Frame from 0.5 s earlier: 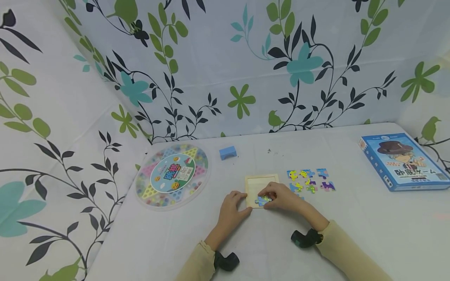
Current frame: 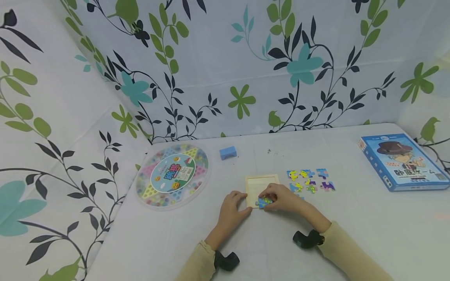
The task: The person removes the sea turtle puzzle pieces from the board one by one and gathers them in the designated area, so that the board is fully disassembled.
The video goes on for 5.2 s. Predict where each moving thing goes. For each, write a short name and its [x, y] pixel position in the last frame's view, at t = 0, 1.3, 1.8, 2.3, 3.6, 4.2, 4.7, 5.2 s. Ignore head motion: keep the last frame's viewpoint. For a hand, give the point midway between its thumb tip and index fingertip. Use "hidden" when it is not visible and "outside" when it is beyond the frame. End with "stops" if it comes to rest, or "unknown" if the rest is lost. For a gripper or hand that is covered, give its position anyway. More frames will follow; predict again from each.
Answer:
blue and green puzzle edge piece: [265, 202] [316, 200] stops
right hand: [257, 203] [307, 201] [308, 201] [309, 201] [270, 198] stops

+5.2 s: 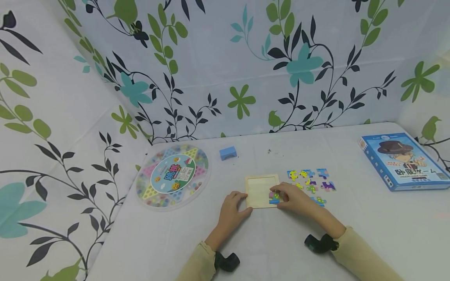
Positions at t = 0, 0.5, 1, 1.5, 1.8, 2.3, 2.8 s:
blue, green and pink puzzle corner piece: [275, 198] [277, 197] [301, 193] [326, 195] [336, 202] stops
right hand: [269, 198] [273, 196] [296, 192] [322, 194] [330, 199] [331, 202] [332, 203]

